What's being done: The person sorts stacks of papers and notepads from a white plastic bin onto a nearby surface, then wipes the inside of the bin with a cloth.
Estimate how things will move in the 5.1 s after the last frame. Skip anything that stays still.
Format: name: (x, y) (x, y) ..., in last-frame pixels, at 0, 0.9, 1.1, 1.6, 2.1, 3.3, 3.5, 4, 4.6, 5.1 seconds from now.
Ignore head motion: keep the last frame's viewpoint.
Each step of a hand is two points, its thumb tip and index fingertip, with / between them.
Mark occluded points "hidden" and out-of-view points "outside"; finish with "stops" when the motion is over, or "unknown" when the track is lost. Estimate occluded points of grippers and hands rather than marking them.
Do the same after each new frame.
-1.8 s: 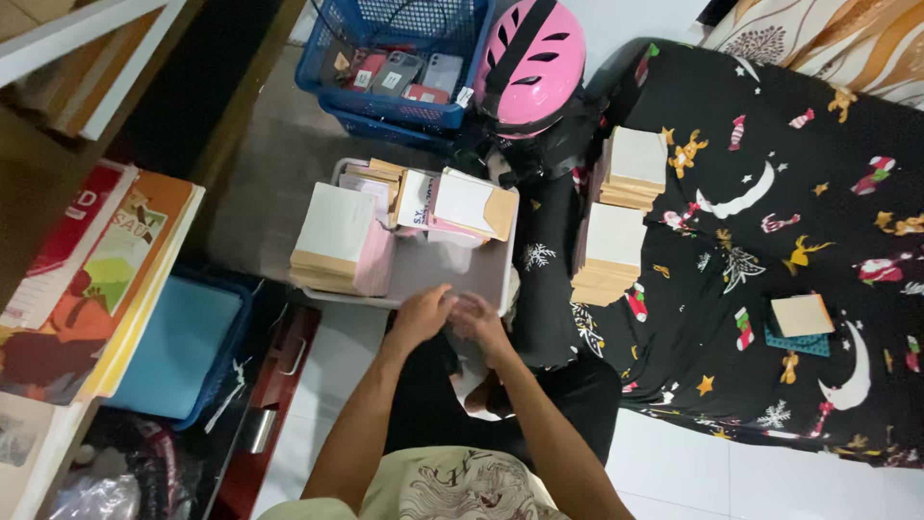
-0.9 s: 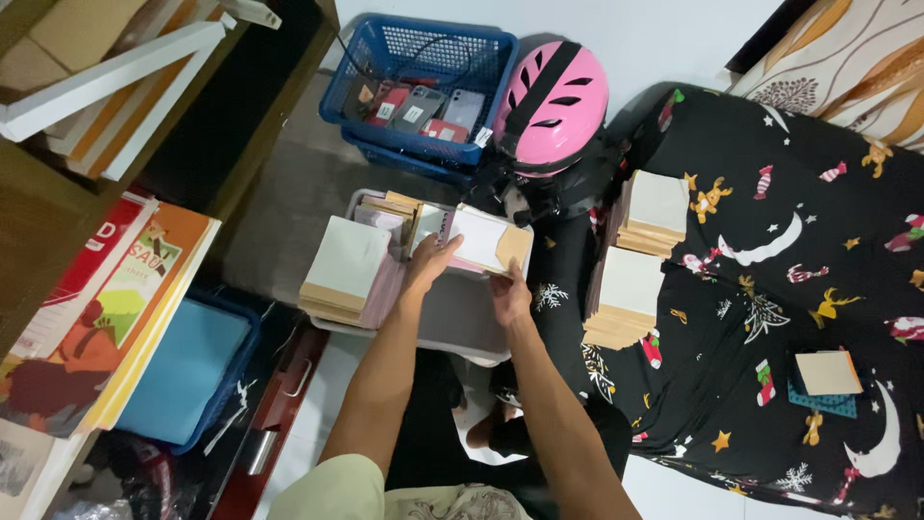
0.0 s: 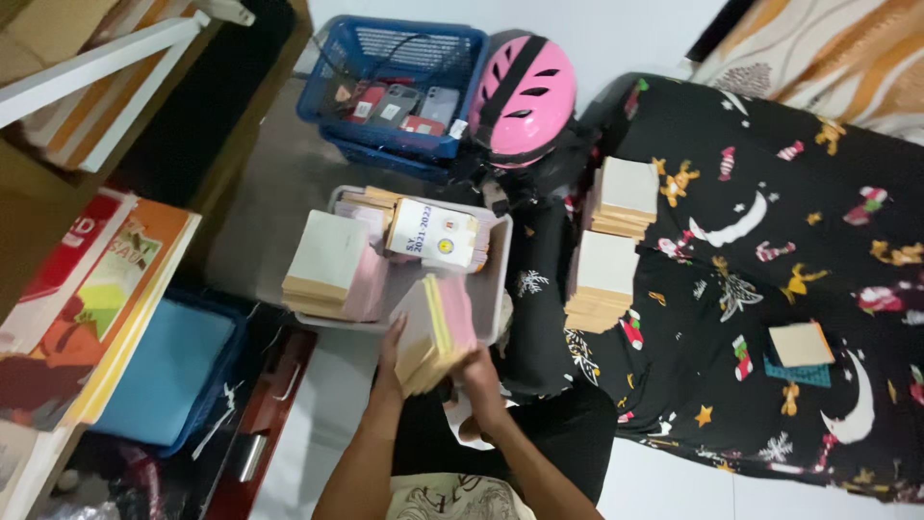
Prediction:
notepad stack with torn white and brown top: (433, 332) (524, 361) (546, 356) (642, 279) (644, 252) (631, 251) stops
left hand: (403, 318)/(430, 317) (510, 356)/(512, 349) (533, 349)/(526, 338) (626, 276)/(617, 277) (637, 260)/(616, 225) (503, 313)/(494, 286) (471, 312)/(462, 286) (465, 276)/(454, 268) (441, 232)/(455, 236) (433, 240)/(441, 240)
right hand: (455, 359)/(458, 341) (533, 355)/(566, 325) (559, 347)/(583, 321) (654, 270)/(663, 252) (644, 250)/(668, 242) (455, 350)/(458, 322) (406, 373)/(416, 333) (387, 369)/(411, 321) (453, 342)/(464, 315) (458, 336)/(466, 315)

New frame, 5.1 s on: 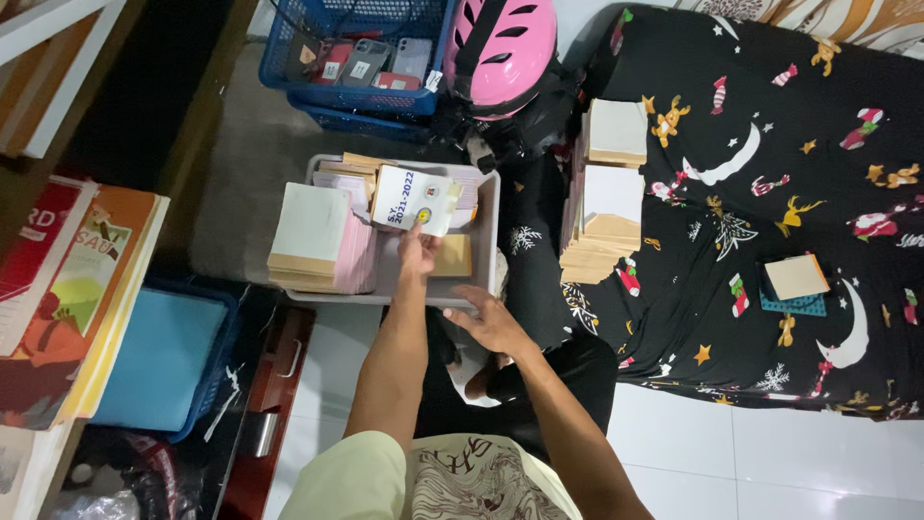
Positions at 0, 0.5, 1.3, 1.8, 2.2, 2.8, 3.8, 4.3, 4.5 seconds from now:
white S.Y. 2021-2022 booklet: (416, 201) (403, 208) (436, 251) (518, 237) (634, 177) (629, 162) stops
single printed form pad: hidden hidden (412, 204) (412, 204) (412, 204) (412, 204) (412, 204) (413, 196) (405, 229)
left hand: (417, 214)/(424, 213) (394, 225)/(401, 215) (419, 268)/(425, 255) (503, 264)/(495, 235) (606, 201)/(595, 178) (595, 232)/(587, 192) (456, 269)/(439, 237) (439, 243)/(416, 213) (409, 241)/(396, 220)
right hand: (447, 312)/(455, 290) (443, 314)/(451, 289) (488, 265)/(477, 250) (540, 267)/(549, 245) (647, 215)/(669, 192) (626, 208)/(672, 188) (467, 321)/(474, 289) stops

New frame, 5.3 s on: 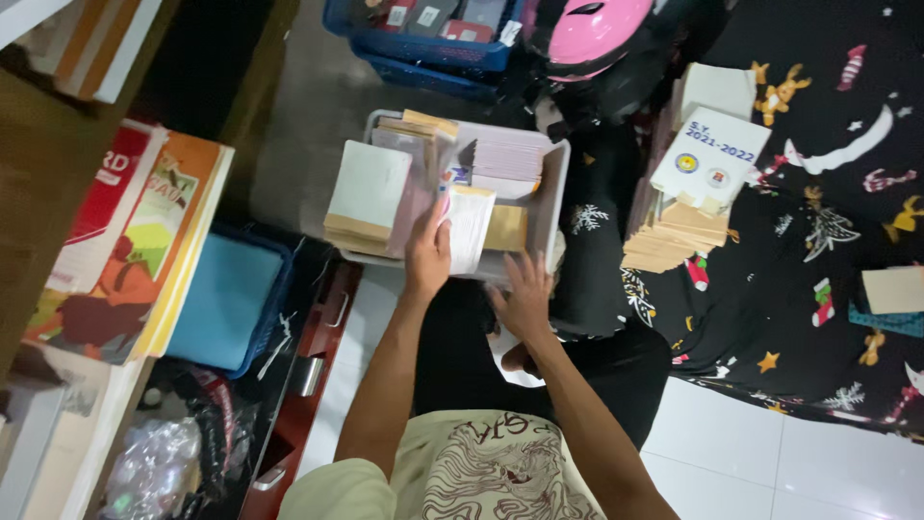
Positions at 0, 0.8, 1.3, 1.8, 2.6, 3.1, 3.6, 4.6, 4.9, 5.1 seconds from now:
single printed form pad: (466, 228) (368, 193) (377, 199) (409, 195) (557, 268) (694, 331) (642, 304) (650, 299) (661, 295) (661, 295)
white-topped stack of pink notepads: (371, 196) (371, 196) (374, 219) (408, 213) (561, 257) (699, 326) (638, 309) (644, 304) (657, 304) (657, 304)
left hand: (448, 221)/(444, 192) (305, 201)/(328, 205) (318, 207)/(343, 215) (371, 213)/(378, 206) (513, 272)/(526, 260) (671, 323)/(671, 303) (633, 305)/(625, 295) (646, 358)/(645, 329) (633, 340)/(639, 311) (624, 339)/(625, 311)
right hand: (487, 288)/(505, 256) (412, 219)/(420, 215) (431, 207)/(421, 212) (455, 206)/(433, 211) (593, 303)/(603, 258) (723, 365)/(712, 340) (675, 321)/(650, 313) (673, 321)/(688, 314) (642, 326)/(680, 315) (626, 323)/(646, 314)

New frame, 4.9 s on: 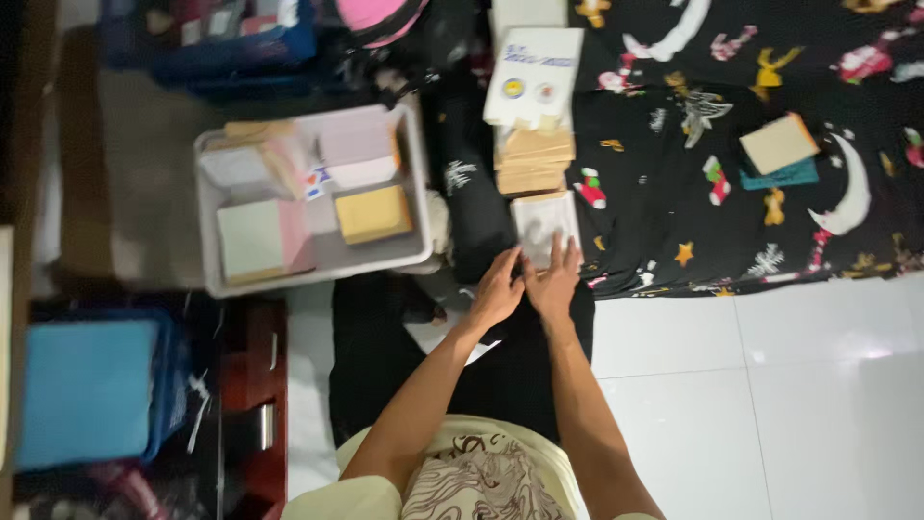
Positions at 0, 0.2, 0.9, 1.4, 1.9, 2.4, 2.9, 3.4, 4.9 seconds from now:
white-topped stack of pink notepads: (257, 240) (257, 240) (257, 240) (257, 240) (257, 240) (241, 242) (233, 239) (259, 233) (489, 279)
left hand: (521, 278)/(517, 248) (511, 280)/(504, 253) (332, 296)/(329, 279) (261, 279)/(261, 267) (242, 261)/(209, 252) (234, 260)/(199, 251) (224, 261)/(197, 251) (181, 272)/(182, 255) (439, 261)/(479, 255)
right hand: (525, 261)/(556, 238) (513, 264)/(529, 248) (316, 289)/(316, 275) (269, 266)/(276, 250) (249, 246)/(282, 253) (246, 239)/(274, 254) (240, 239)/(262, 255) (265, 223)/(284, 243) (513, 277)/(524, 252)

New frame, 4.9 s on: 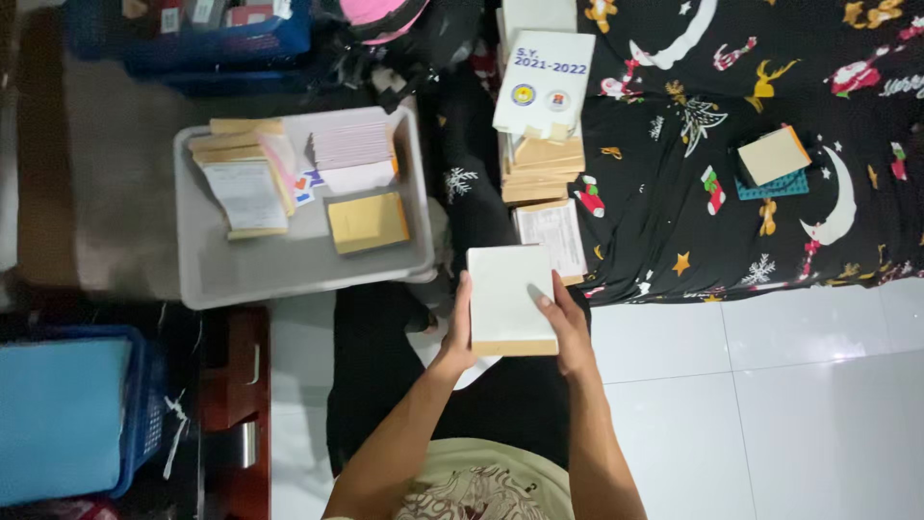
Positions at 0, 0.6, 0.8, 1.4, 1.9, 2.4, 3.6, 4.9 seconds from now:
white-topped stack of pink notepads: (511, 299) (542, 240) (542, 237) (554, 231) (554, 229) (551, 229) (569, 238) (569, 238)
stack of printed pink and yellow form pads: (247, 179) (247, 179) (247, 179) (247, 179) (247, 179) (247, 179) (267, 172) (317, 228)
left hand: (463, 280)/(500, 274) (510, 221)/(518, 223) (516, 218)/(505, 211) (550, 238)/(510, 207) (547, 277)/(525, 227) (534, 274)/(521, 237) (291, 216)/(247, 184) (291, 256)/(281, 238)
right hand: (540, 299)/(547, 272) (560, 242)/(567, 223) (572, 233)/(579, 220) (571, 254)/(594, 247) (565, 265)/(575, 242) (558, 253)/(565, 239) (320, 241)/(320, 228) (346, 206)/(300, 223)

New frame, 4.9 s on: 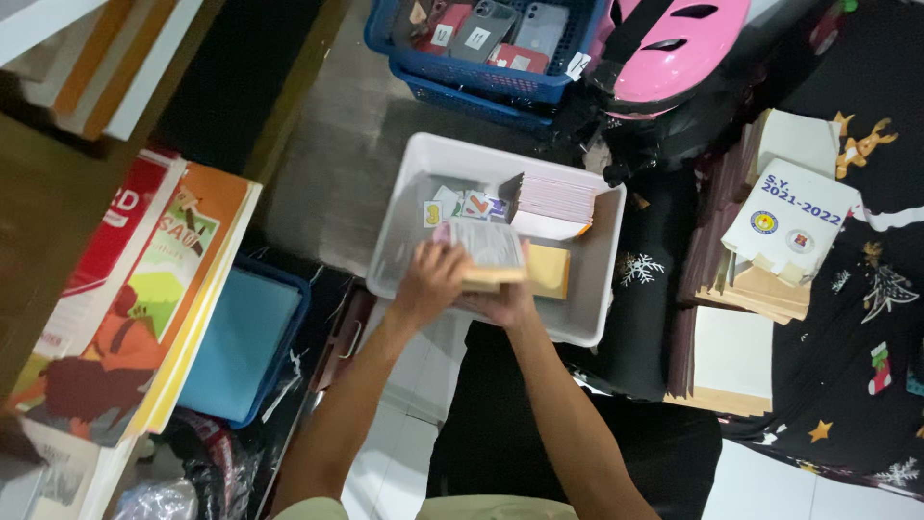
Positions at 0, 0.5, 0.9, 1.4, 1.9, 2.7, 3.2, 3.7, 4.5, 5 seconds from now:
stack of printed pink and yellow form pads: (484, 251) (556, 328) (601, 381) (639, 439) (623, 448) (677, 446) (781, 394) (798, 383) (795, 379) (802, 376)
left hand: (462, 273)/(464, 256) (538, 377)/(513, 335) (545, 363)/(555, 332) (577, 399)/(600, 385) (551, 396)/(573, 373) (630, 396)/(629, 373) (746, 365)/(717, 326) (767, 436)/(736, 343) (753, 423)/(720, 326) (651, 374)/(648, 323)
right hand: (530, 246)/(475, 243) (597, 310)/(562, 282) (698, 402)/(619, 350) (730, 421)/(718, 366) (686, 434)/(706, 401) (707, 441)/(734, 388) (816, 384)/(809, 360) (801, 363)/(813, 335) (776, 374)/(871, 356) (663, 349)/(692, 324)

